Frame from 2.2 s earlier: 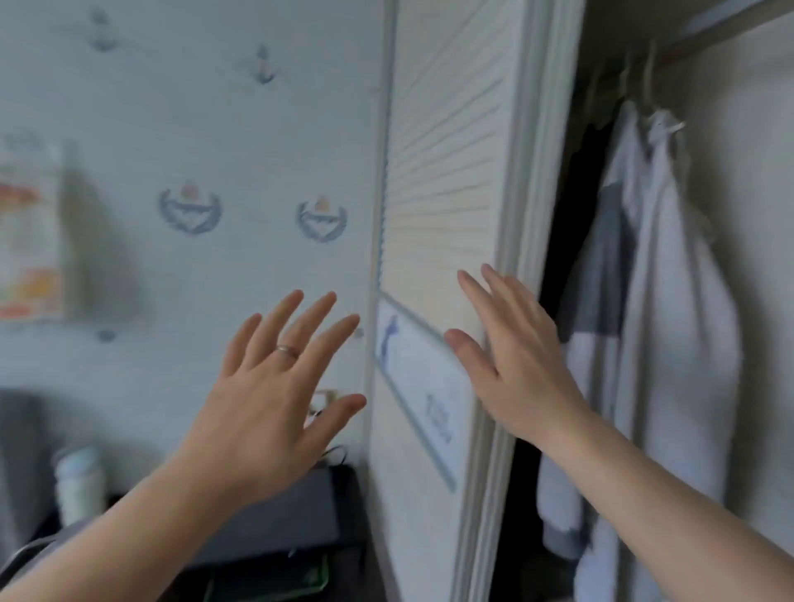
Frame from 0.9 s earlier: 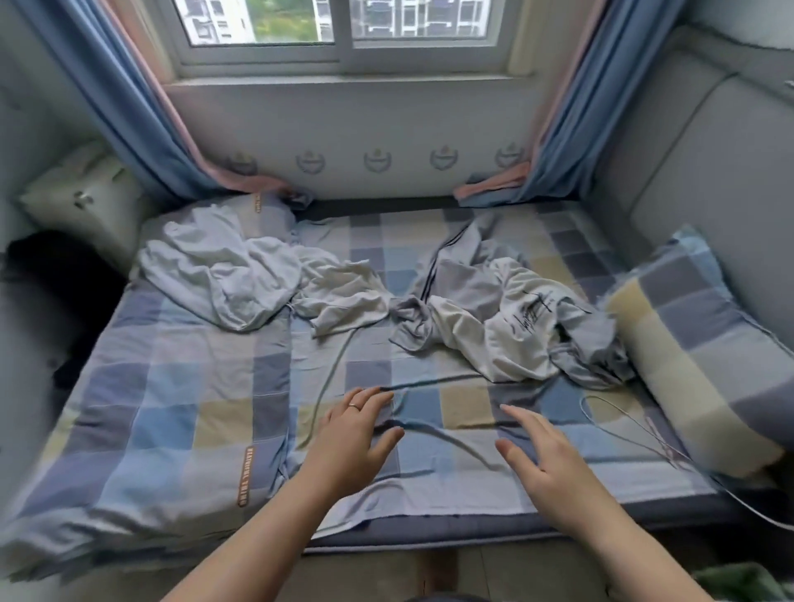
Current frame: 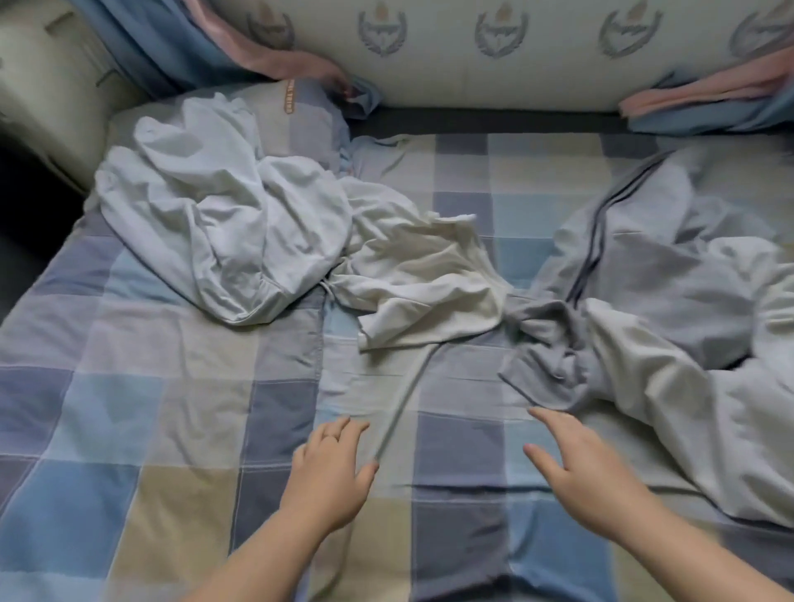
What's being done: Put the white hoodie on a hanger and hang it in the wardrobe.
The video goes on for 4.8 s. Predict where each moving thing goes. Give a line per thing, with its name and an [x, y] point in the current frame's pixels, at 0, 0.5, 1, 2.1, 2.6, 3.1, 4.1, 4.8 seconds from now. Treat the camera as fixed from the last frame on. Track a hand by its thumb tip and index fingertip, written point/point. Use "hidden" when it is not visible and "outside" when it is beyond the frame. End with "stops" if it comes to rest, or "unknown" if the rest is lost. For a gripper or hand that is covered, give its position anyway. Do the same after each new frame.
white zip hoodie with blue lettering: [221, 213] [221, 213] [241, 248] [277, 519] [322, 487] [301, 489] hidden hidden
left hand: [376, 453]/[366, 415] [270, 330]/[250, 293] [265, 355]/[261, 360] outside [208, 447]/[164, 420] [242, 464]/[236, 432] unknown
right hand: [523, 443]/[527, 405] [304, 328]/[300, 292] [286, 347]/[271, 316] outside [268, 443]/[261, 393] [227, 399]/[244, 420] unknown

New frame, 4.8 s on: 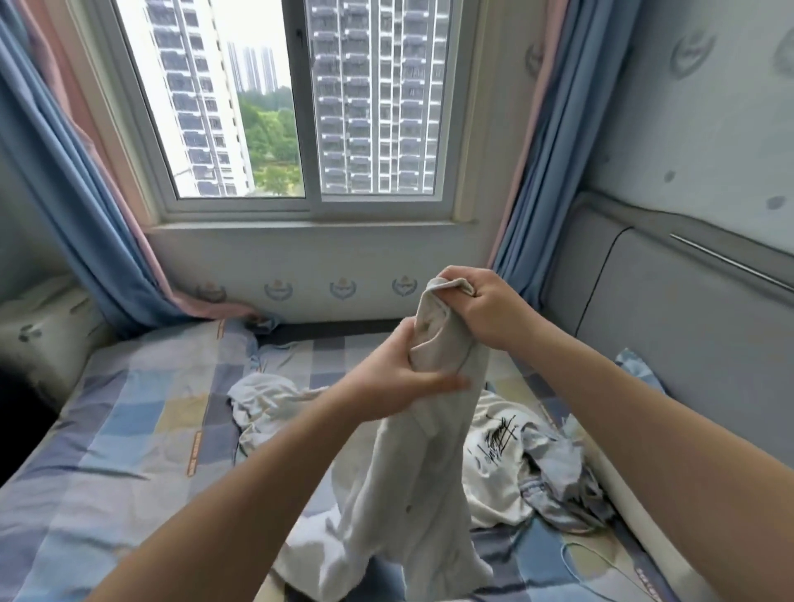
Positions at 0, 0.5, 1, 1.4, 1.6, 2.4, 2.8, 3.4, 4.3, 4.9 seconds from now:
white zip hoodie with blue lettering: [409, 459] [410, 414] [370, 412] [376, 425] [391, 438] [381, 501] [383, 503] [410, 495] [403, 518] [418, 511]
left hand: [464, 369]/[448, 337] [372, 257]/[359, 287] [395, 206]/[406, 228] [311, 226]/[313, 239] [360, 289]/[332, 267] [372, 367]/[378, 373] [366, 364]/[376, 367] [421, 455]/[382, 400] [365, 415]/[371, 424] [415, 511]/[398, 536]
right hand: [439, 288]/[435, 304] [472, 254]/[491, 268] [364, 404]/[389, 377] [433, 362]/[442, 385] [438, 317]/[434, 340] [398, 424]/[423, 390] [408, 516]/[419, 499] [424, 372]/[406, 370] [463, 474]/[459, 472] [458, 411]/[446, 416]

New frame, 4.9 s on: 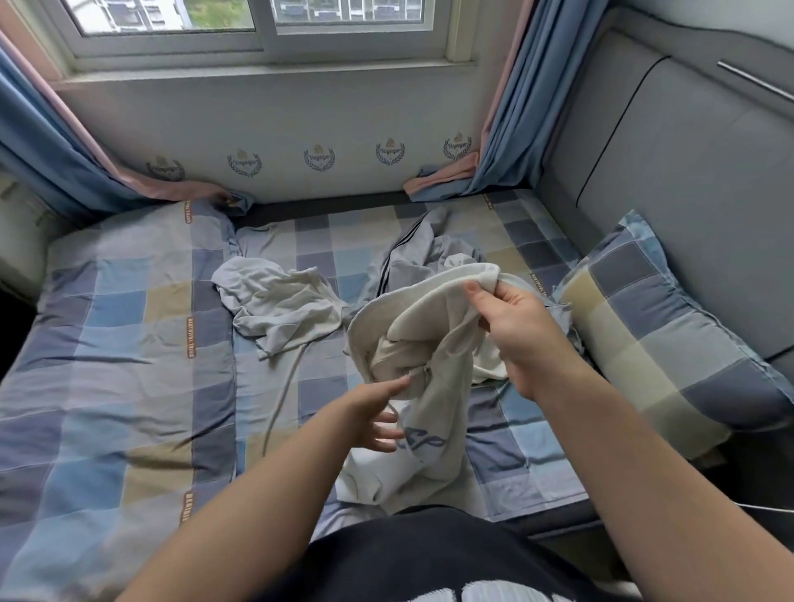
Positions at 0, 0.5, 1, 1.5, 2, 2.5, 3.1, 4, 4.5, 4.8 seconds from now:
white zip hoodie with blue lettering: [422, 385] [425, 391] [402, 445] [343, 573] outside hidden hidden hidden hidden hidden
left hand: [416, 382]/[399, 403] [356, 386]/[351, 387] [323, 431]/[346, 428] [327, 531]/[325, 522] outside unknown
right hand: [465, 282]/[451, 287] [512, 316]/[497, 316] [508, 451]/[484, 446] outside unknown

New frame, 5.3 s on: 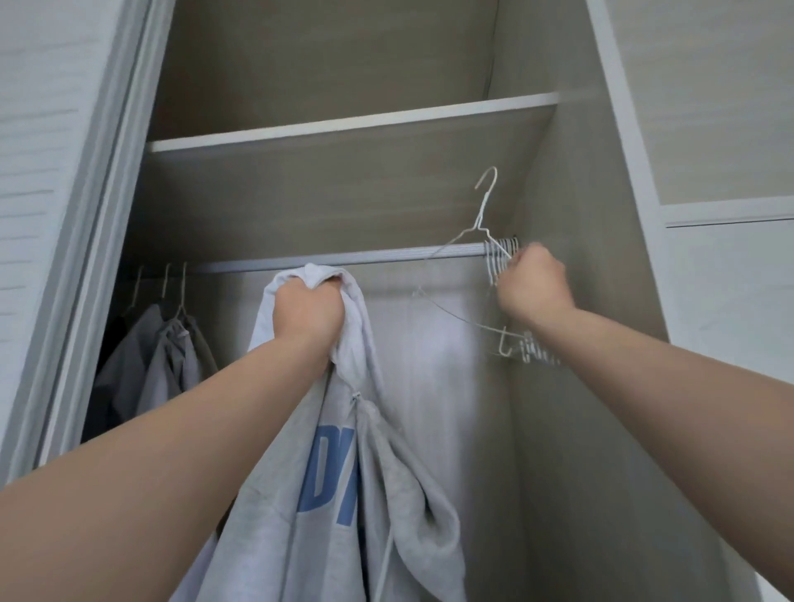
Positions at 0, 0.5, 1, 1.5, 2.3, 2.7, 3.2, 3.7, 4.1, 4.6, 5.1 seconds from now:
white zip hoodie with blue lettering: [335, 465] [386, 540] hidden hidden hidden hidden hidden hidden hidden hidden hidden
white wire hanger: [486, 283] [566, 256] hidden hidden hidden hidden hidden hidden hidden hidden hidden
left hand: [327, 274]/[331, 285] [380, 281]/[378, 295] outside unknown
right hand: [515, 269]/[517, 263] [678, 268]/[634, 283] unknown

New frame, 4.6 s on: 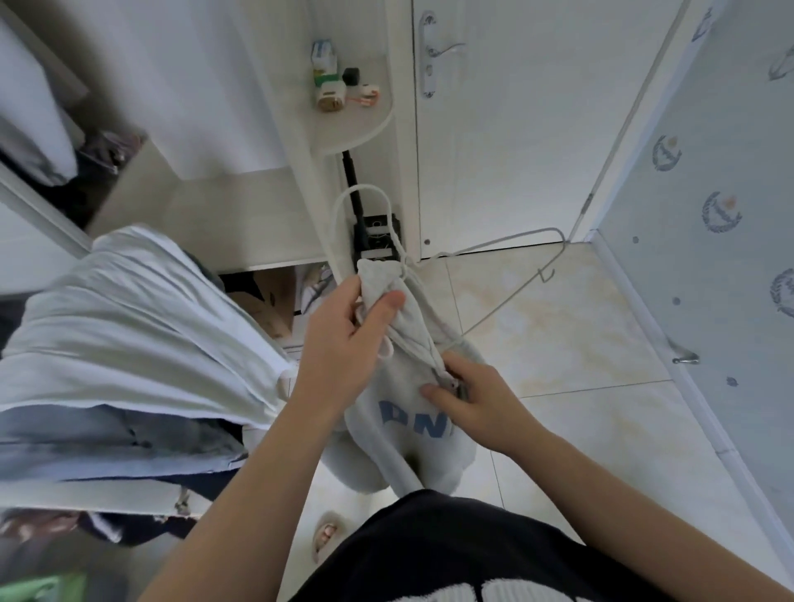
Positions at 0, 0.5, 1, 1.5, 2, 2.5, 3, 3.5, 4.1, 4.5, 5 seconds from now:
white zip hoodie with blue lettering: [397, 403] [393, 412] [409, 403] [423, 380] [454, 411] [429, 415] [401, 379] [402, 379] [416, 391] [428, 382] [402, 365]
white wire hanger: [403, 298] [390, 321] [396, 350] [449, 331] [458, 333] [438, 326] [407, 296] [420, 330] [418, 287] [423, 285] [411, 253]
left hand: [396, 293]/[379, 321] [364, 315]/[344, 343] [360, 345]/[332, 375] [315, 277]/[308, 316] [355, 264]/[349, 307] [401, 314]/[387, 325] [362, 287]/[358, 308] [390, 323]/[382, 350] [378, 278]/[374, 289] [346, 269]/[352, 285] [366, 247]/[350, 259]
right hand: [421, 387]/[426, 385] [479, 403]/[482, 409] [520, 334]/[495, 320] [488, 349]/[461, 316] [448, 309]/[479, 339] [434, 292]/[457, 324] [507, 303]/[492, 319] [528, 261]/[524, 253] [423, 271]/[426, 285] [430, 263]/[462, 287] [419, 225]/[434, 252]

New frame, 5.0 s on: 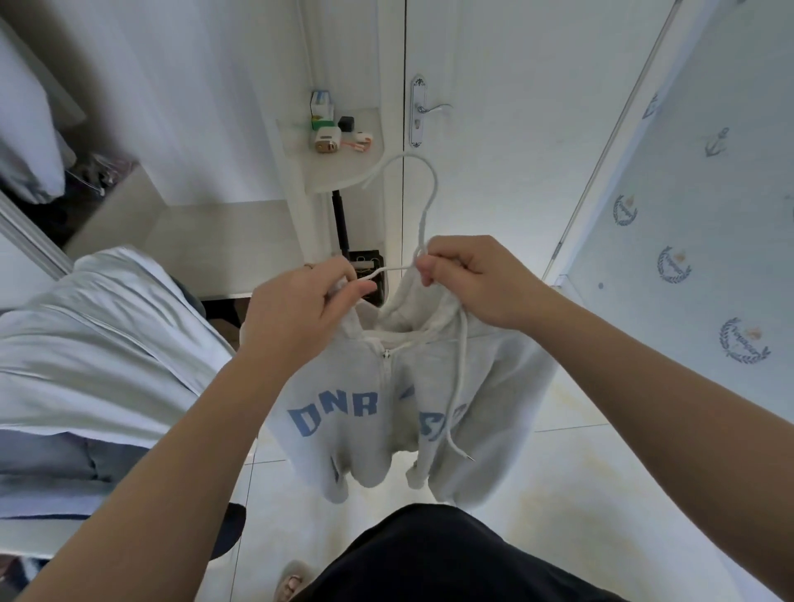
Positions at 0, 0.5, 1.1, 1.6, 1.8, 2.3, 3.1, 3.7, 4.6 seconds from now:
white zip hoodie with blue lettering: [397, 391] [361, 364] [257, 182] outside outside outside outside outside outside
white wire hanger: [409, 285] [355, 219] outside outside outside outside outside outside outside
left hand: [369, 277]/[350, 288] [302, 208]/[286, 237] outside outside outside outside outside outside outside
right hand: [418, 260]/[431, 285] [459, 244]/[456, 259] [373, 9]/[385, 47] outside outside outside outside outside outside

